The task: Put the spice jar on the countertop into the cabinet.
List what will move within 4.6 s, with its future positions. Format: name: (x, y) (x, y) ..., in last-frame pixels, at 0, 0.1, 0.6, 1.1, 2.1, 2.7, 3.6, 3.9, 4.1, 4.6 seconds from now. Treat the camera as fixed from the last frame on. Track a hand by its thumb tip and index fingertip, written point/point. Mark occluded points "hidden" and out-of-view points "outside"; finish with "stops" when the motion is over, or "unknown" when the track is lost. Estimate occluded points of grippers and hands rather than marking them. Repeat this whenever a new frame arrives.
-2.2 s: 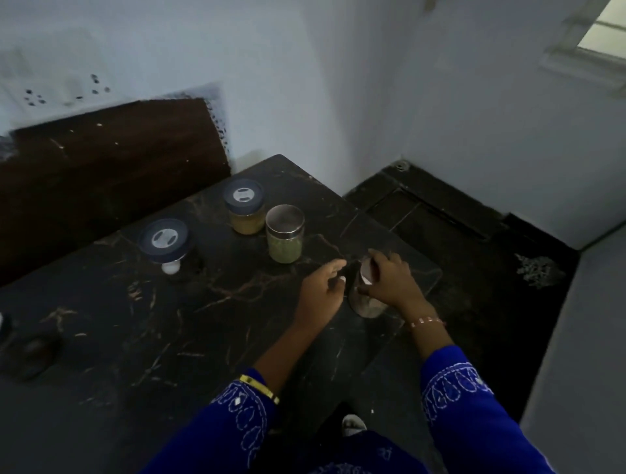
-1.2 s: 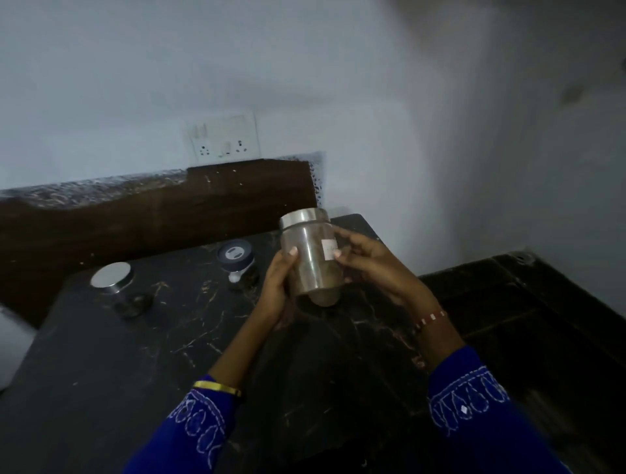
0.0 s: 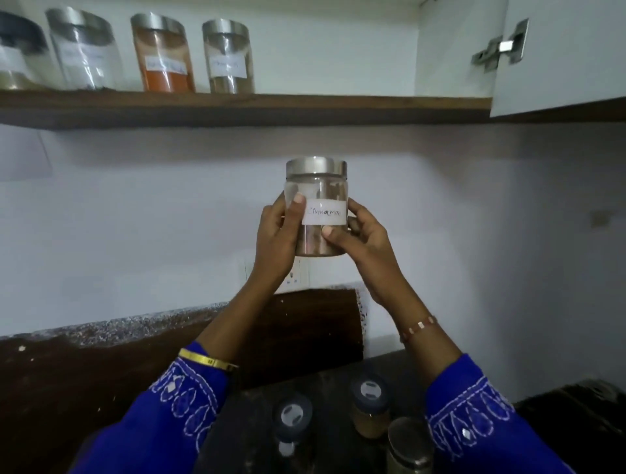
steel-lidded cinnamon jar: (317, 207) (313, 170) (291, 38) (284, 61) stops
steel-lidded jar of green fennel: (410, 452) (410, 452) (410, 452) (410, 452) (410, 452) (410, 452) (380, 428) (364, 407) (356, 378) (346, 326)
left hand: (302, 196)/(314, 194) (295, 156)/(301, 154) (280, 31)/(273, 15) (279, 78)/(270, 61) (311, 191)/(315, 176) (373, 395)/(376, 380) (414, 464)/(375, 403) (380, 416)/(347, 386) (360, 379)/(363, 371) (330, 322)/(347, 324)
right hand: (325, 227)/(338, 196) (318, 191)/(333, 160) (293, 56)/(308, 30) (287, 78)/(295, 77) (354, 220)/(352, 201) (400, 421)/(399, 396) (366, 402)/(389, 394) (385, 375)/(378, 367) (381, 390)/(371, 370) (371, 354)/(371, 311)

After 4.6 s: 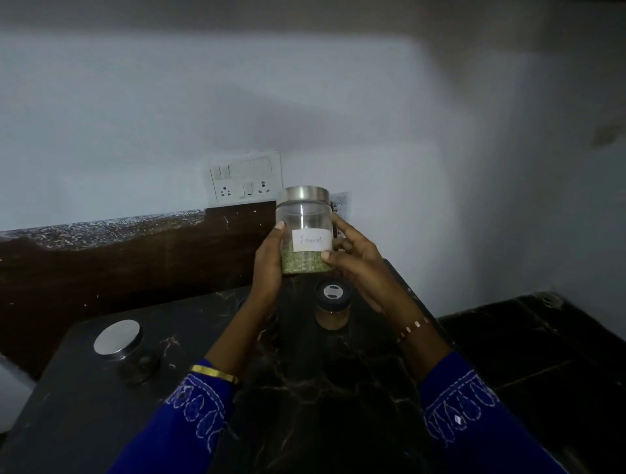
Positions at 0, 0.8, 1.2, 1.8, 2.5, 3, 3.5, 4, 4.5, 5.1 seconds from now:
steel-lidded jar of green fennel: (305, 231) outside outside outside hidden hidden hidden hidden hidden outside
grey-lidded coriander jar: (334, 305) (334, 305) (334, 305) (334, 305) (334, 305) (330, 301) (330, 299) (330, 305) (307, 246) (326, 118)
left hand: (280, 223)/(302, 227) outside outside outside (311, 185)/(313, 164) (310, 291)/(308, 274) (316, 313)/(318, 306) (335, 334)/(311, 299) (317, 264)/(291, 239) (317, 143)/(295, 121)
right hand: (321, 255)/(327, 214) outside outside outside (345, 201)/(341, 184) (334, 317)/(331, 279) (326, 310)/(322, 274) (319, 289)/(337, 282) (330, 246)/(319, 233) (333, 148)/(334, 127)

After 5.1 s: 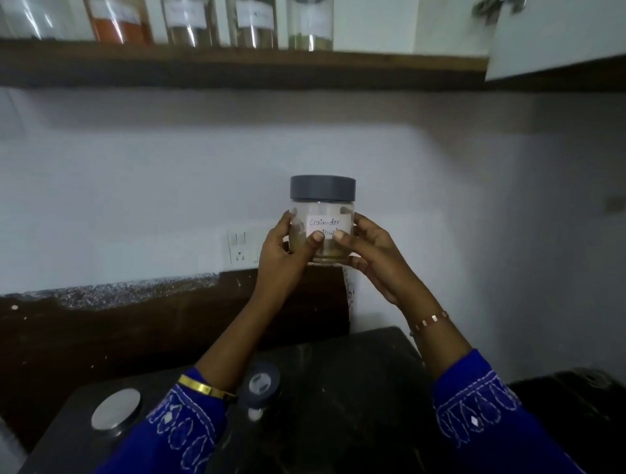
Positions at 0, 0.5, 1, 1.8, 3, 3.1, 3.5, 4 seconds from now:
grey-lidded coriander jar: (322, 219) outside (369, 2) (354, 16) hidden hidden hidden hidden
left hand: (319, 229)/(302, 208) outside (360, 24)/(347, 12) (338, 32)/(332, 24) (235, 305)/(237, 285) (226, 332)/(228, 313) (224, 385)/(227, 370) (238, 412)/(241, 393)
right hand: (334, 232)/(337, 212) outside (366, 8)/(376, 7) (344, 25)/(352, 30) (263, 324)/(272, 298) (259, 348)/(267, 320) (255, 416)/(265, 362) (245, 406)/(278, 360)

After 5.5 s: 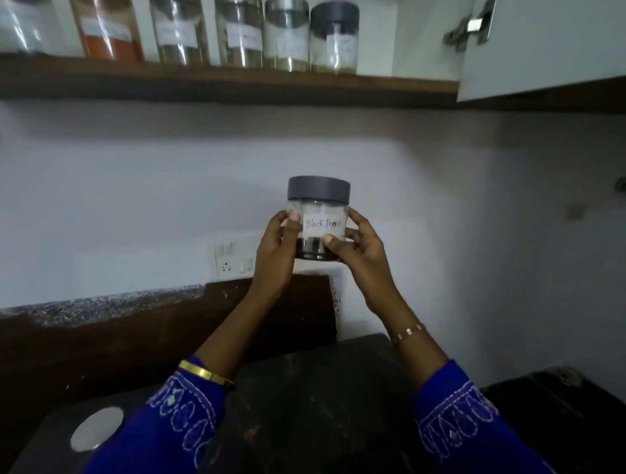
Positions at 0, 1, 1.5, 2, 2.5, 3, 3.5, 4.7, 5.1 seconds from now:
grey-lidded black pepper jar: (319, 219) (392, 30) (385, 46) stops
steel-lidded cloves jar: (103, 438) (103, 438) (103, 438) (103, 438) (103, 438) (103, 438) (90, 443) (216, 332) (282, 263)
left hand: (291, 212)/(299, 208) (382, 42)/(368, 25) (378, 65)/(372, 49) (367, 67)/(366, 44) (285, 203)/(286, 184) (104, 371)/(107, 351) outside/(57, 457) (206, 333)/(223, 330) (270, 259)/(274, 259)
right hand: (326, 237)/(343, 205) (400, 40)/(402, 19) (391, 68)/(397, 57) (404, 72)/(402, 50) (319, 209)/(319, 189) (161, 373)/(167, 345) (94, 461)/(87, 409) (231, 342)/(227, 330) (289, 276)/(294, 255)

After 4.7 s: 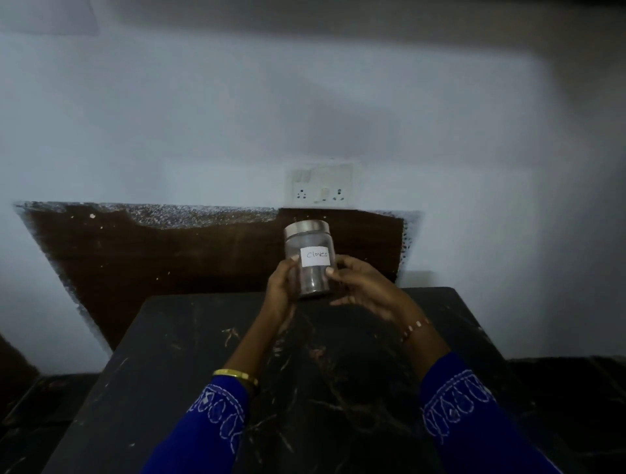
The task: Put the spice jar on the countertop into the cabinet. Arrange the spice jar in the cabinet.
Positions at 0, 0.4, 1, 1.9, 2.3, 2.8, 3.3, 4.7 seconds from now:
steel-lidded cloves jar: (311, 259) (410, 196) outside outside outside stops
left hand: (300, 258)/(312, 258) (395, 189)/(387, 191) outside outside outside outside outside outside
right hand: (326, 272)/(319, 259) (412, 213)/(411, 189) outside outside outside outside outside outside

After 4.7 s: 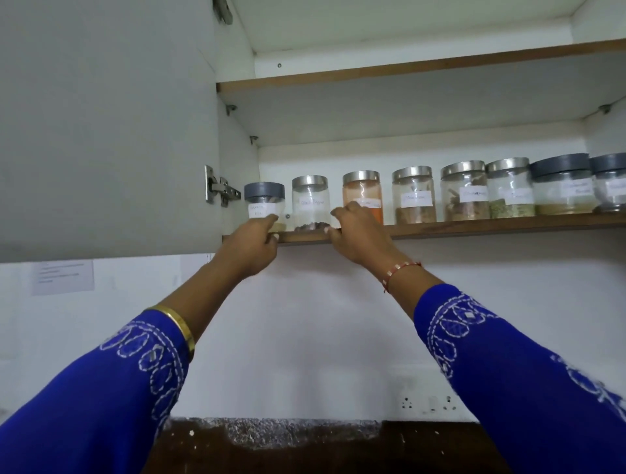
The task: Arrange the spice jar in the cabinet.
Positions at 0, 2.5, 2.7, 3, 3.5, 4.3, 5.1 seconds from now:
steel-lidded black pepper jar: (311, 203) hidden (301, 214) stops
jar of red chilli powder: (363, 197) (363, 197) (363, 197) (363, 197) (364, 201) (357, 204) (346, 205)
steel-lidded cinnamon jar: (414, 195) (414, 195) (414, 195) (414, 195) (410, 197) (395, 202) (384, 203)

